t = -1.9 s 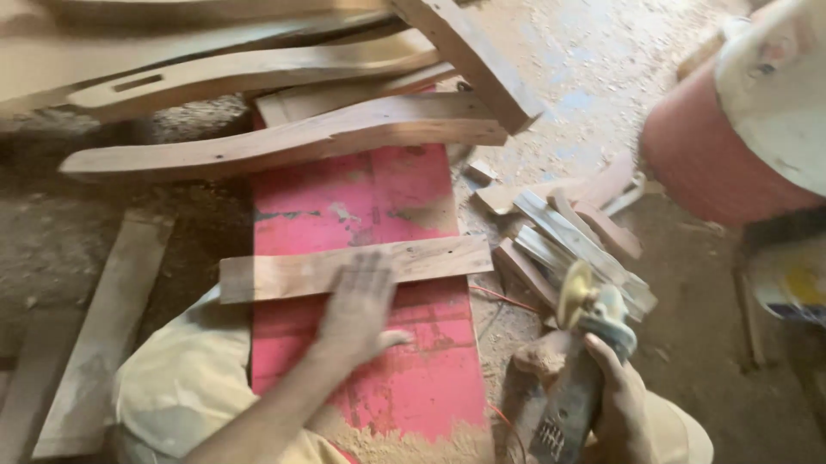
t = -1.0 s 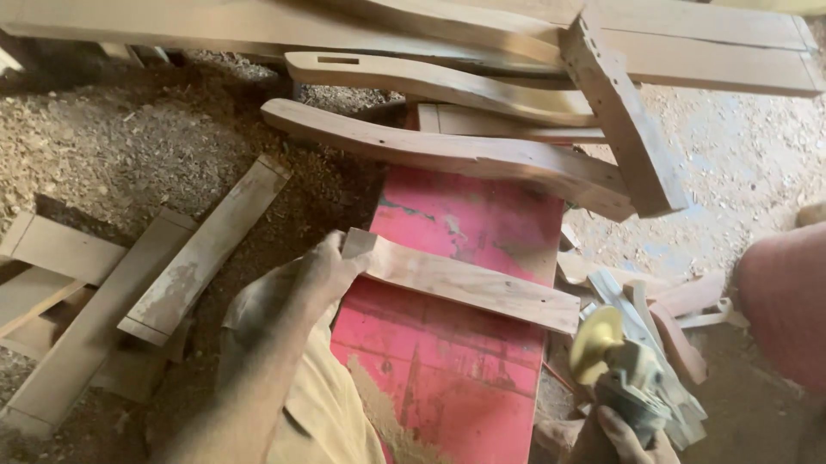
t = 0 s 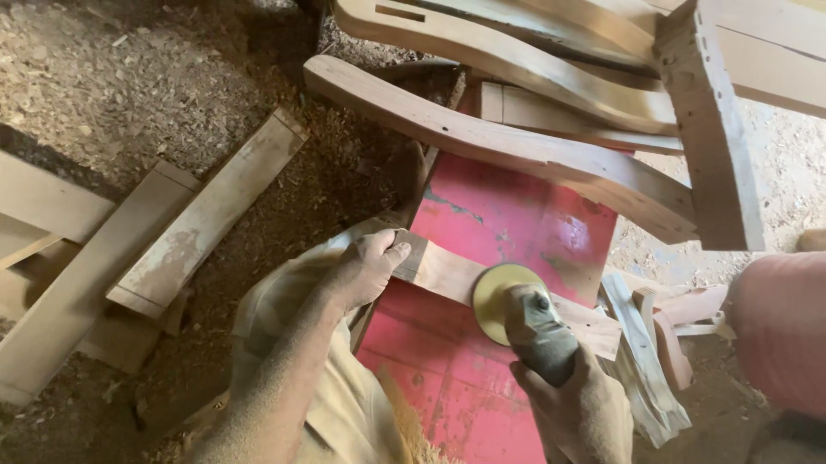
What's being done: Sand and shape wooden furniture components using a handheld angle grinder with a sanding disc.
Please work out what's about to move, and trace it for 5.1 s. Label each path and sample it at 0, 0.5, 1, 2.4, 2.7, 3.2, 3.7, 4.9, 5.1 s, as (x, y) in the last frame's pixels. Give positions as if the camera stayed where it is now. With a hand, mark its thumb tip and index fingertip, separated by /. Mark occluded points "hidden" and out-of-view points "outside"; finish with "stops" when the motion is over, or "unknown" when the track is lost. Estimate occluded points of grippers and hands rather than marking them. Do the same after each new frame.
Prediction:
short curved wooden piece: (501, 295) (514, 313) (537, 322) (523, 311) (521, 311) (505, 306) (492, 309) (472, 306) (473, 303)
angle grinder with sanding disc: (542, 338) (673, 430) outside (572, 404) (599, 411) (568, 389) (664, 427) (587, 363) (615, 370)
left hand: (406, 245)/(407, 249) (425, 266)/(427, 225) (505, 327)/(547, 272) (414, 297)/(445, 251) (418, 297)/(450, 257) (410, 297)/(441, 256) (400, 319)/(425, 262) (382, 315)/(405, 258) (386, 315)/(408, 256)
right hand: (516, 367)/(565, 352) (652, 456)/(659, 427) outside (556, 421)/(592, 413) (578, 429)/(613, 427) (560, 417)/(596, 417) (640, 432)/(665, 446) (574, 384)/(607, 391) (588, 385)/(621, 396)

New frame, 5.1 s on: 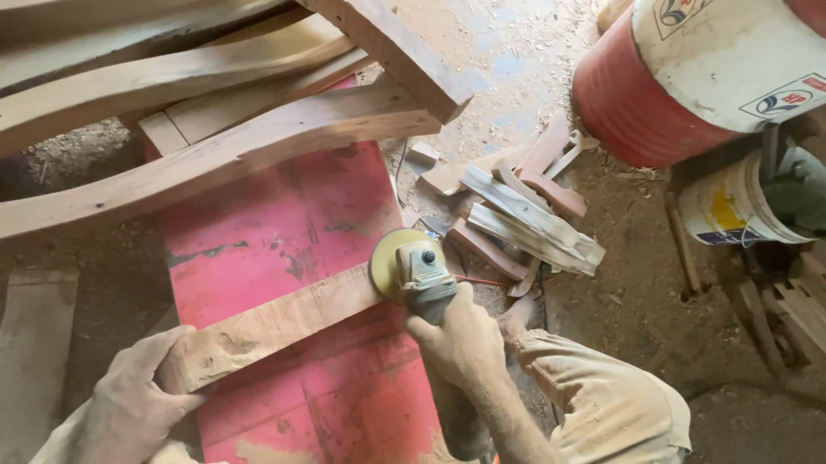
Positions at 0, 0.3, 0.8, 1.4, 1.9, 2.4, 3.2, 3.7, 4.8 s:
short curved wooden piece: (299, 313) (298, 314) (291, 312) (284, 323) (281, 329) (286, 320) (295, 314) (294, 310) (295, 317)
angle grinder with sanding disc: (430, 291) (398, 309) (407, 310) (321, 357) (391, 325) (375, 322) (426, 298) (414, 307) (401, 311)
left hand: (201, 397)/(181, 329) (195, 394)/(178, 327) (189, 391)/(168, 325) (178, 397)/(161, 337) (180, 401)/(163, 343) (179, 396)/(166, 336) (185, 394)/(172, 333) (187, 394)/(172, 330) (189, 405)/(173, 335)
right hand: (408, 326)/(454, 308) (383, 346)/(428, 316) (388, 349)/(432, 322) (300, 398)/(353, 347) (368, 353)/(411, 322) (352, 355)/(400, 321) (399, 327)/(444, 301) (386, 337)/(431, 309) (388, 338)/(435, 305)

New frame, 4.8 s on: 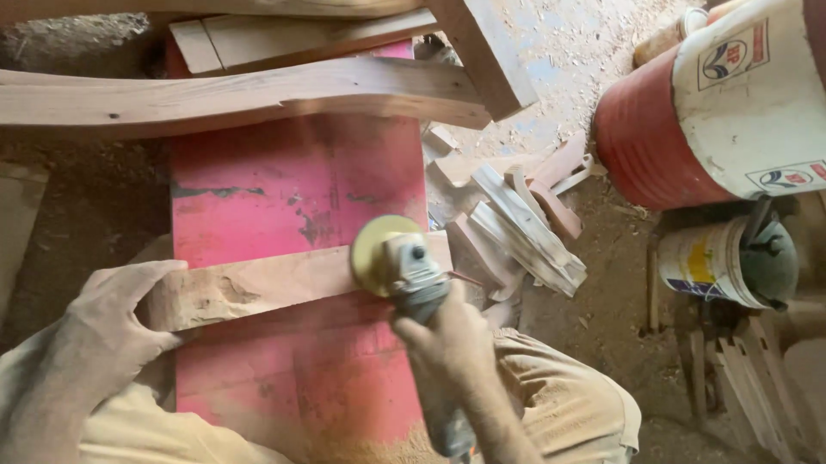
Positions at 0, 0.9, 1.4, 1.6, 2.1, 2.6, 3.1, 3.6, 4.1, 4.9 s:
angle grinder with sanding disc: (419, 296) (415, 299) (436, 290) (420, 292) (488, 301) (468, 319) (499, 319) (455, 322) (413, 310) (462, 298)
right hand: (403, 320)/(452, 298) (389, 322)/(438, 303) (407, 311)/(455, 291) (391, 313)/(438, 292) (462, 320)/(508, 303) (444, 345)/(485, 313) (477, 344)/(515, 314) (434, 352)/(476, 322) (403, 340)/(445, 299) (438, 328)/(479, 294)

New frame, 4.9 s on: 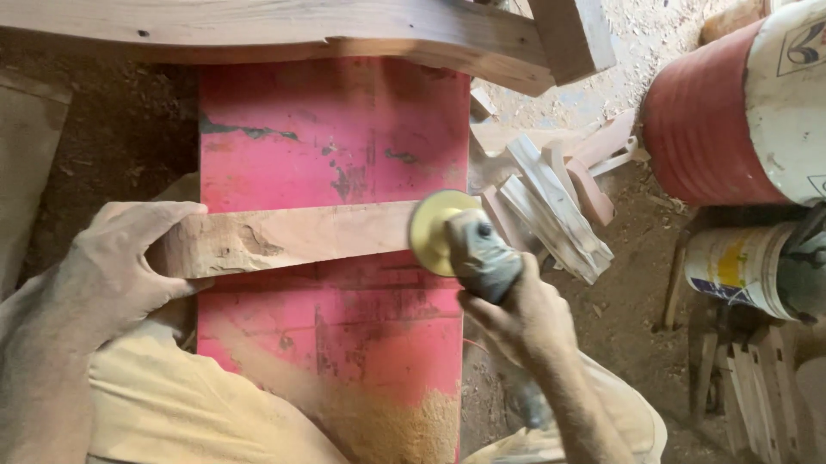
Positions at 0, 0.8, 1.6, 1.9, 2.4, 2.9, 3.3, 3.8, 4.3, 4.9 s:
angle grinder with sanding disc: (490, 271) (539, 291) (384, 292) (407, 294) (359, 314) (454, 298) (395, 284) (362, 280) (431, 260) (462, 263)
right hand: (462, 299)/(508, 269) (510, 310)/(552, 293) (367, 332)/(413, 287) (382, 331)/(430, 286) (340, 352)/(391, 300) (419, 321)/(470, 292) (364, 322)/(417, 279) (341, 319)/(394, 274) (397, 294)/(450, 259) (430, 290)/(485, 262)

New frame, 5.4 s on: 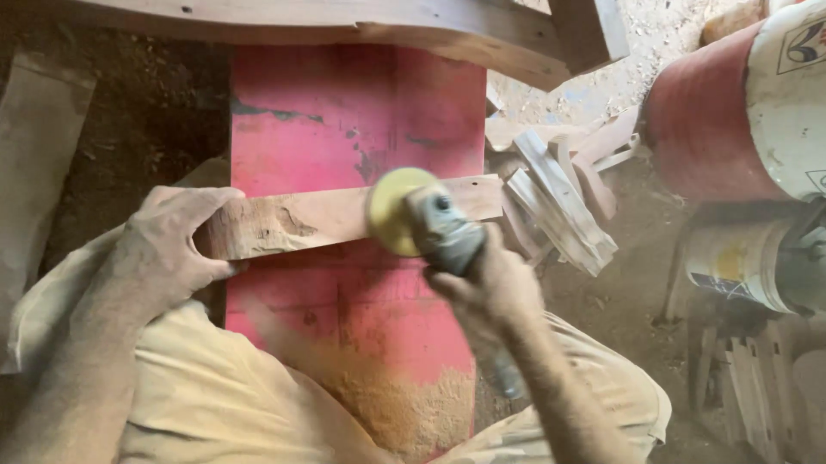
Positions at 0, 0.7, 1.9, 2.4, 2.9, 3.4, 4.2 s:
angle grinder with sanding disc: (454, 245) (530, 255) (550, 248) (405, 262) (533, 246) (457, 237) (597, 360)
left hand: (227, 270)/(233, 193) (228, 273)/(233, 197) (228, 267)/(231, 190) (220, 268)/(227, 190) (221, 266)/(226, 190) (220, 263)/(226, 186) (463, 302)/(486, 220)
right hand: (424, 277)/(464, 241) (506, 271)/(547, 241) (526, 272)/(568, 245) (385, 306)/(426, 257) (501, 269)/(530, 245) (434, 276)/(477, 236) (626, 336)/(592, 322)

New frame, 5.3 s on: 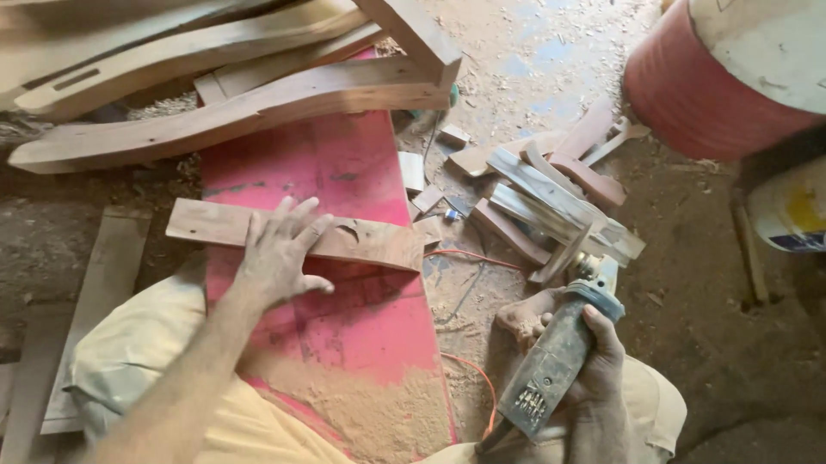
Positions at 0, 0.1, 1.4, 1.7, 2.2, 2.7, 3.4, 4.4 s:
short curved wooden piece: (297, 233) (297, 227) (339, 201) (338, 204) (339, 206) (340, 209) (340, 216) (343, 223)
angle grinder with sanding disc: (561, 348) (560, 355) (522, 333) (531, 333) (520, 342) (522, 352) (536, 325) (542, 224)
left hand: (334, 278)/(322, 203) (316, 260)/(338, 202) (376, 226)/(360, 197) (374, 225)/(358, 197) (369, 226)/(359, 203) (356, 223)/(359, 208) (362, 234)/(360, 213) (365, 241)/(365, 221)
right hand: (593, 312)/(559, 306) (592, 319)/(550, 324) (532, 302)/(504, 330) (539, 300)/(508, 326) (522, 313)/(502, 337) (534, 333)/(504, 343) (541, 305)/(521, 313) (520, 208)/(511, 228)

